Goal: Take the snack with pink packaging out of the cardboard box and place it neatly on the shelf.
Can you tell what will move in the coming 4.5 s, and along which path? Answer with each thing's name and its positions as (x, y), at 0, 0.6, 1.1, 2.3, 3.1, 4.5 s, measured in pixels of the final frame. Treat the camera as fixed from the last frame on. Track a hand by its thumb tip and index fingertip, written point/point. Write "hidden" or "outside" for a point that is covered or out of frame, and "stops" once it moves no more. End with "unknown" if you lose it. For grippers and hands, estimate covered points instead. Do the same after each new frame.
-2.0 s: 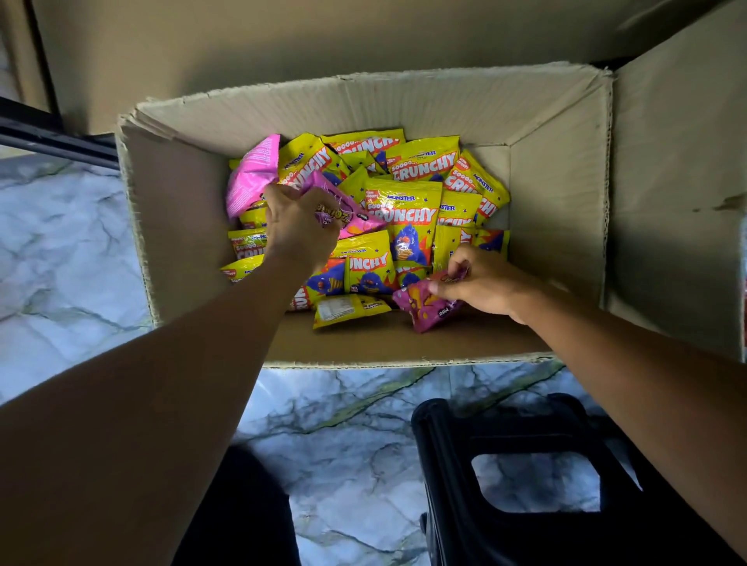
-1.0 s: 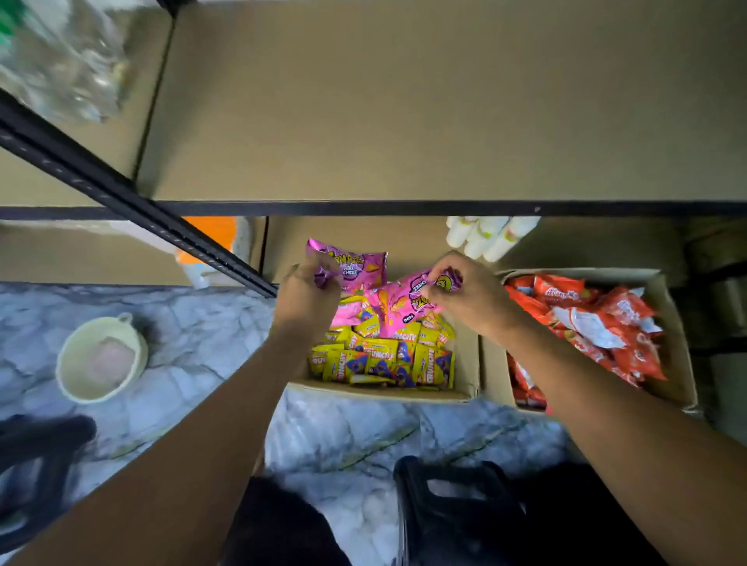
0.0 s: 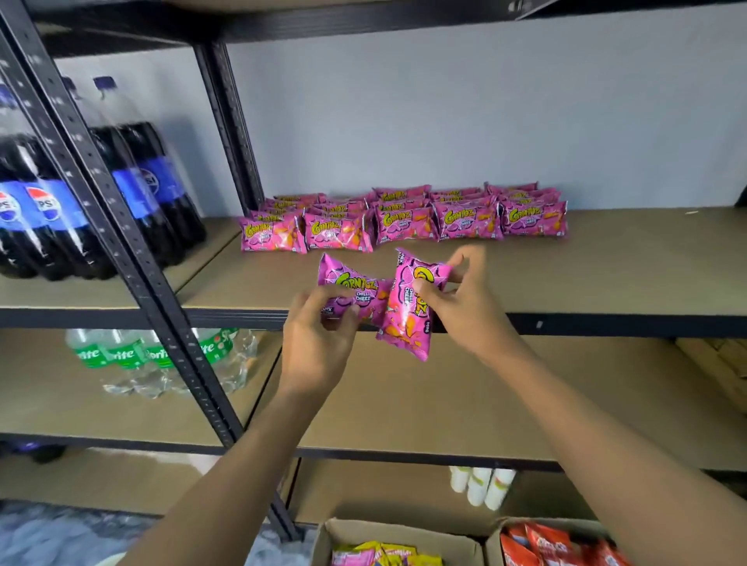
pink snack packet: (353, 291) (377, 257) (406, 235) (415, 224) (409, 227) (404, 232)
pink snack packet: (411, 303) (434, 275) (473, 236) stops
left hand: (354, 307)/(354, 294) (384, 274)/(381, 259) (412, 246)/(401, 231) (406, 234)/(393, 220) (404, 238)/(391, 227) (368, 335)/(366, 333)
right hand: (415, 280)/(447, 268) (424, 270)/(439, 243) (475, 245)/(456, 221) (487, 241)/(488, 212) (476, 236)/(481, 222) (391, 329)/(388, 325)

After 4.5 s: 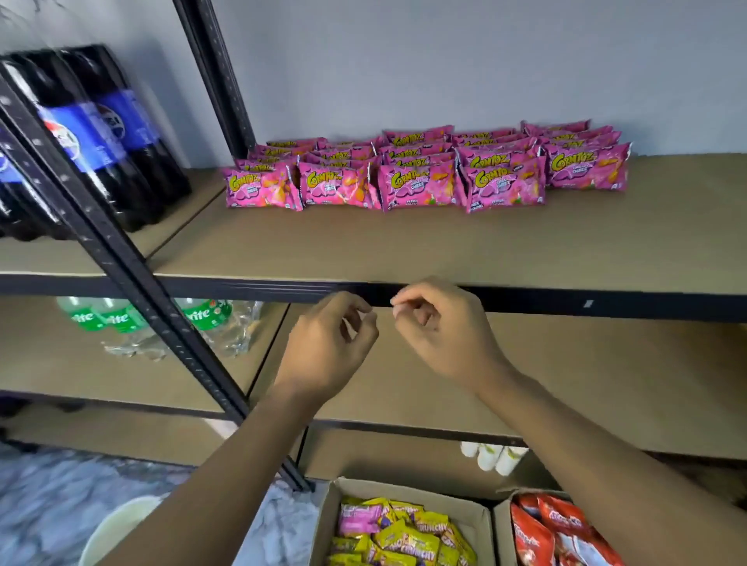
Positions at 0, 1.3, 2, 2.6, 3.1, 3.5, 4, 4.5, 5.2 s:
pink snack packet: (361, 518) (356, 522) (362, 518) (371, 478) (413, 328) (575, 216) (609, 171) (594, 170) (592, 170)
left hand: (370, 315)/(367, 314) (347, 564)/(348, 565) (349, 547)/(353, 549) (328, 494)/(331, 497) (347, 333)/(347, 338) (444, 255)/(444, 258) (510, 225)/(500, 228) stops
right hand: (397, 311)/(394, 305) (371, 556)/(363, 550) (376, 522)/(372, 510) (378, 483)/(374, 477) (424, 328)/(421, 316) (575, 227)/(579, 217) (613, 184)/(618, 170) (605, 185)/(599, 173) (605, 179)/(605, 170)

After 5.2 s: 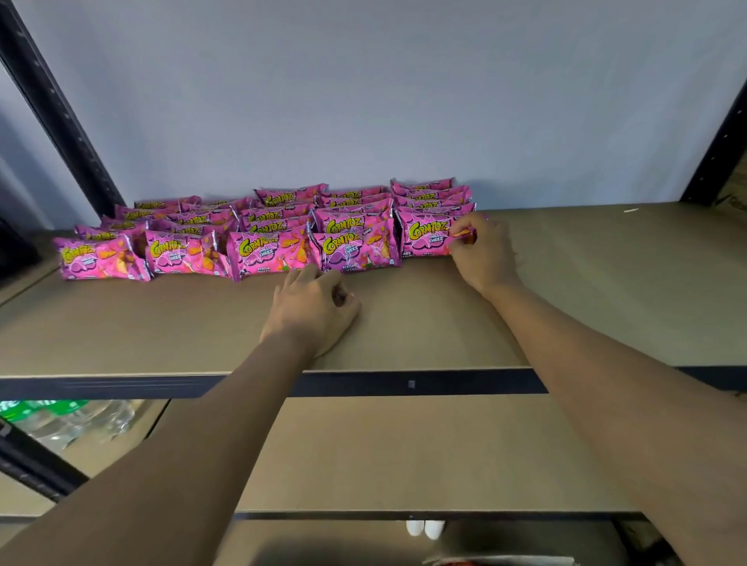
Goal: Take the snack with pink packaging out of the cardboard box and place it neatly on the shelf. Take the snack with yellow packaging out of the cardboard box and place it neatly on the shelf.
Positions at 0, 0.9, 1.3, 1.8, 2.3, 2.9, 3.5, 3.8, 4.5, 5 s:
left hand: (353, 295)/(341, 297) (312, 328)/(309, 333) (244, 511)/(242, 515) outside outside outside outside outside outside outside
right hand: (453, 241)/(448, 233) (383, 316)/(391, 306) (265, 497)/(270, 498) outside outside outside outside outside outside outside

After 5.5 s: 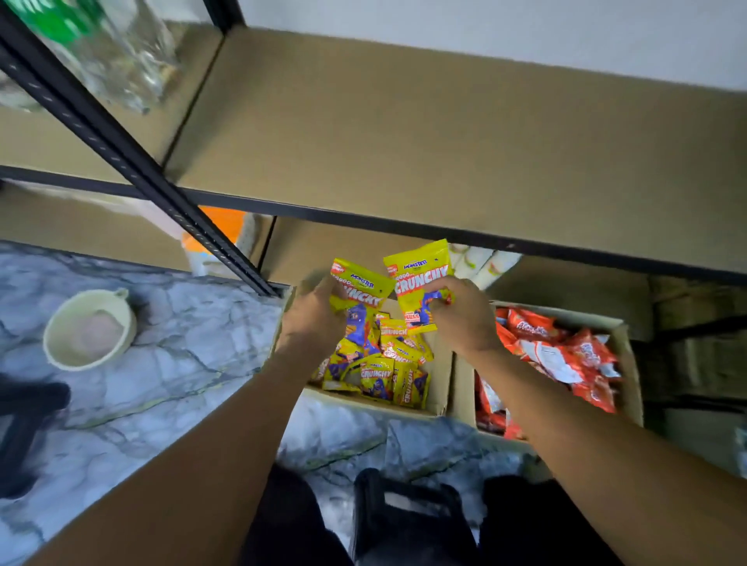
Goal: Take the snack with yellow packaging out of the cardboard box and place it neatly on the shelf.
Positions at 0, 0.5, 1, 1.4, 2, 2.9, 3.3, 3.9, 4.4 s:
yellow Crunchy snack packet: (356, 299) outside hidden hidden hidden outside outside outside outside
yellow Crunchy snack packet: (421, 286) outside hidden hidden hidden outside outside outside outside
left hand: (342, 314)/(344, 297) (304, 118)/(321, 91) unknown
right hand: (434, 303)/(419, 294) (549, 90)/(544, 41) unknown

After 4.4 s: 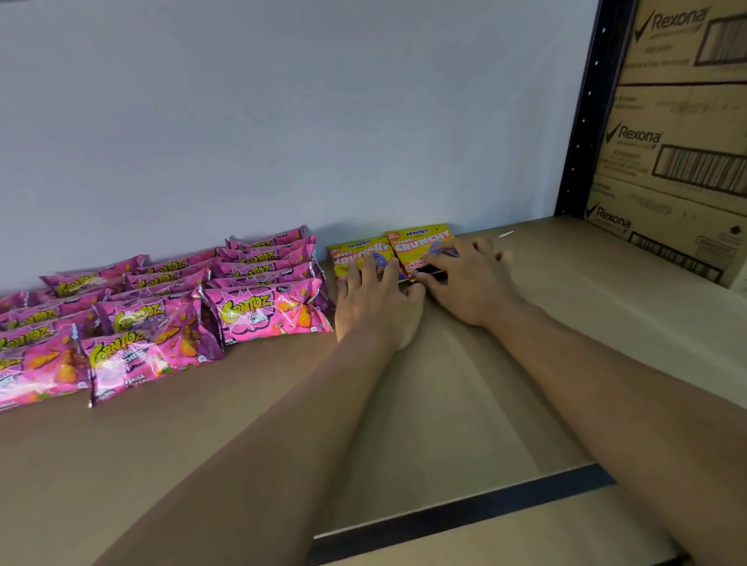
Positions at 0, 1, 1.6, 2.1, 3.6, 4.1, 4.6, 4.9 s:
left hand: (413, 281)/(394, 256) outside outside outside outside outside outside outside
right hand: (417, 272)/(423, 256) outside outside outside outside outside outside outside

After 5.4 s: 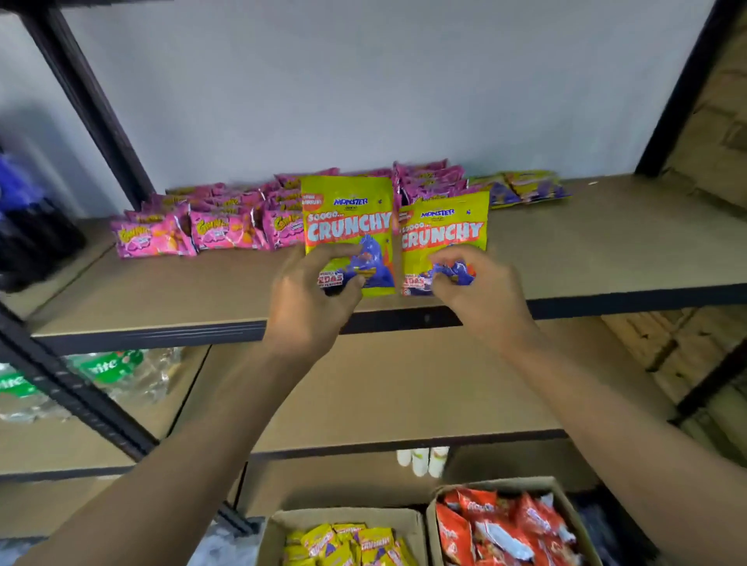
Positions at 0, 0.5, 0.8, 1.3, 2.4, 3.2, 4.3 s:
yellow Crunchy snack packet: (348, 235) (549, 191) (605, 183) (615, 173) (630, 172) (636, 171) (571, 208)
yellow Crunchy snack packet: (444, 243) (635, 192) (685, 176) (663, 170) (662, 169) (668, 169) (613, 209)
left hand: (360, 279)/(359, 253) (536, 221)/(535, 208) (587, 212)/(587, 195) (593, 193)/(593, 180) (607, 193)/(583, 183) (605, 190)/(584, 186) (373, 310)/(372, 302)
right hand: (438, 277)/(431, 263) (604, 224)/(615, 205) (653, 204)/(661, 186) (635, 191)/(638, 179) (621, 184)/(631, 175) (631, 176)/(636, 175) (382, 311)/(378, 298)

